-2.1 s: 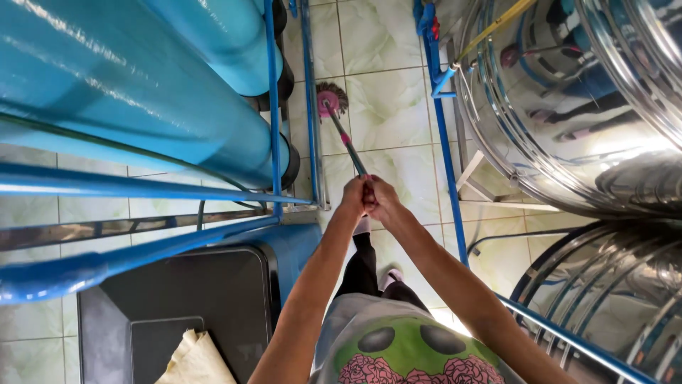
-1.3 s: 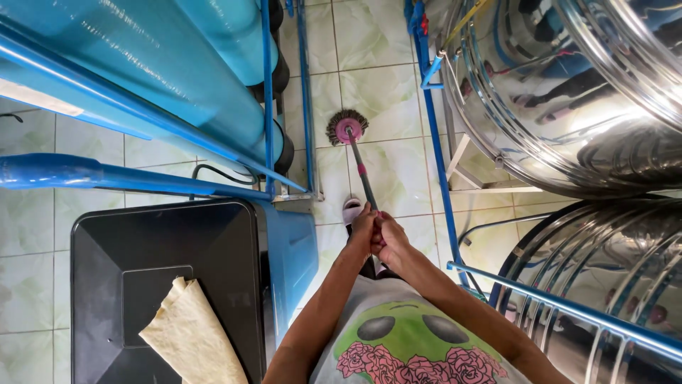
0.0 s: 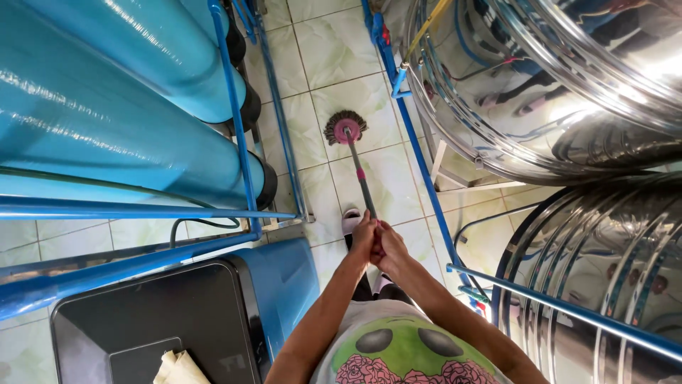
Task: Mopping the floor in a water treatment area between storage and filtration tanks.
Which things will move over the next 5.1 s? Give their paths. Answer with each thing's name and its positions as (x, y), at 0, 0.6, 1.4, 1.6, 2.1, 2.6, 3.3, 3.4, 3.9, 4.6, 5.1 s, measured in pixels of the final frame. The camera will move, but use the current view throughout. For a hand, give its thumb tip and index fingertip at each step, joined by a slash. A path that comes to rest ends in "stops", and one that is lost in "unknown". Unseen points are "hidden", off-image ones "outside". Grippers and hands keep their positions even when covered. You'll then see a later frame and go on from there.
pink spin mop with metal handle: (360, 173) (372, 124) (391, 150) (385, 138) (393, 200) (399, 224) (406, 203) (402, 198) (400, 252) (404, 261) (394, 318)
left hand: (374, 219)/(369, 209) (384, 164)/(384, 157) (401, 192)/(398, 183) (395, 177)/(394, 170) (414, 246)/(406, 232) (416, 267)/(415, 256) (407, 240)/(405, 233) (398, 244)/(401, 248) (393, 295)/(398, 310) (396, 310)/(405, 323) (395, 351)/(397, 364)
right hand: (378, 224)/(373, 219) (389, 174)/(386, 167) (404, 201)/(403, 196) (397, 183)/(394, 179) (419, 259)/(416, 252) (421, 277)/(420, 276) (414, 256)/(409, 251) (419, 255)/(412, 253) (394, 275)/(393, 281) (398, 288)/(396, 290) (393, 341)/(388, 362)

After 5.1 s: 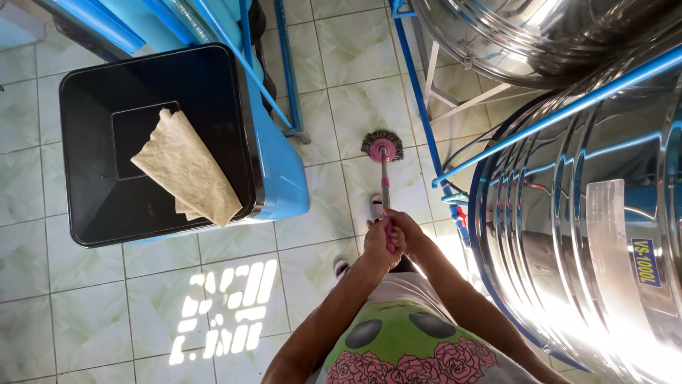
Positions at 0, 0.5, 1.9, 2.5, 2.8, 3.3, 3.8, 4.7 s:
pink spin mop with metal handle: (385, 181) (370, 148) (365, 143) (351, 65) (339, 40) outside outside (359, 2)
left hand: (389, 218)/(391, 226) (374, 181)/(379, 186) (379, 189)/(385, 191) (356, 103)/(365, 101) (356, 90)/(363, 90) (323, 29)/(327, 27) (333, 37)/(340, 44) (370, 42)/(370, 45)
right hand: (385, 206)/(381, 223) (372, 173)/(377, 178) (371, 179)/(371, 183) (360, 87)/(355, 90) (357, 49)/(354, 53) (322, 9)/(324, 10) (337, 26)/(337, 27) (373, 34)/(374, 32)

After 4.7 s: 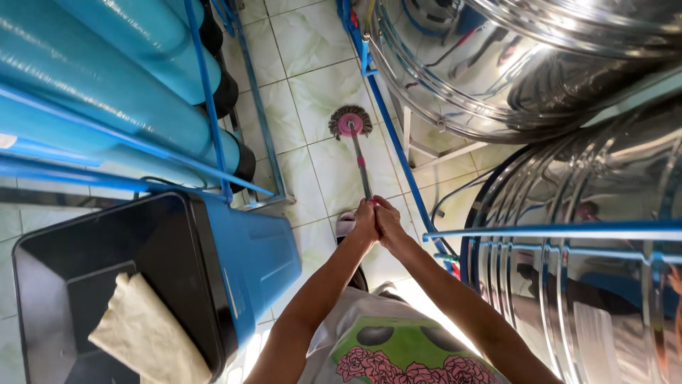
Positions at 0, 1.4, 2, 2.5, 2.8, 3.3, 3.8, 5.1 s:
pink spin mop with metal handle: (360, 161) (297, 153) (340, 216) (321, 193) (329, 222) (314, 194) (320, 198) (363, 341)
left hand: (369, 202)/(368, 198) (316, 204)/(320, 195) (385, 250)/(391, 248) (352, 218)/(343, 212) (362, 251)/(358, 243) (337, 217)/(333, 216) (341, 230)/(333, 224) (379, 370)/(375, 363)
right hand: (373, 207)/(374, 195) (319, 197)/(314, 191) (390, 243)/(386, 238) (354, 237)/(347, 230) (377, 295)/(368, 267) (351, 266)/(343, 236) (343, 271)/(342, 247) outside

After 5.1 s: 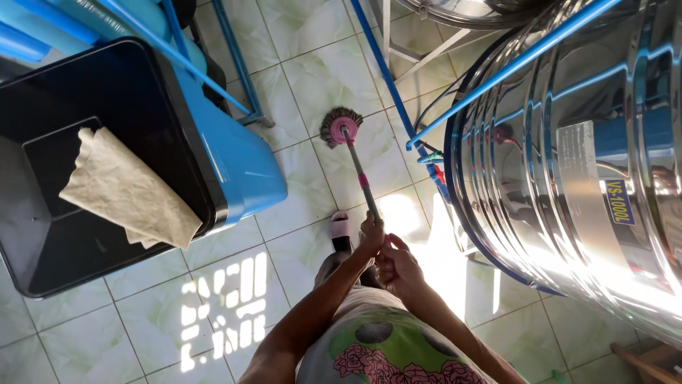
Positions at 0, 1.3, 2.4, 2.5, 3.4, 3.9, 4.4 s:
pink spin mop with metal handle: (362, 180) (338, 140) (347, 169) (342, 166) (400, 88) (419, 51) (426, 18)
left hand: (380, 216)/(377, 212) (332, 182)/(338, 188) (332, 252)/(332, 241) (325, 254)/(321, 233) (361, 142)/(362, 136) (389, 100)/(387, 97) (399, 71)/(405, 68)
right hand: (384, 241)/(384, 233) (359, 190)/(352, 189) (333, 190)/(334, 196) (328, 189)/(329, 196) (378, 108)/(378, 112) (393, 80)/(393, 82) (390, 69)/(387, 75)

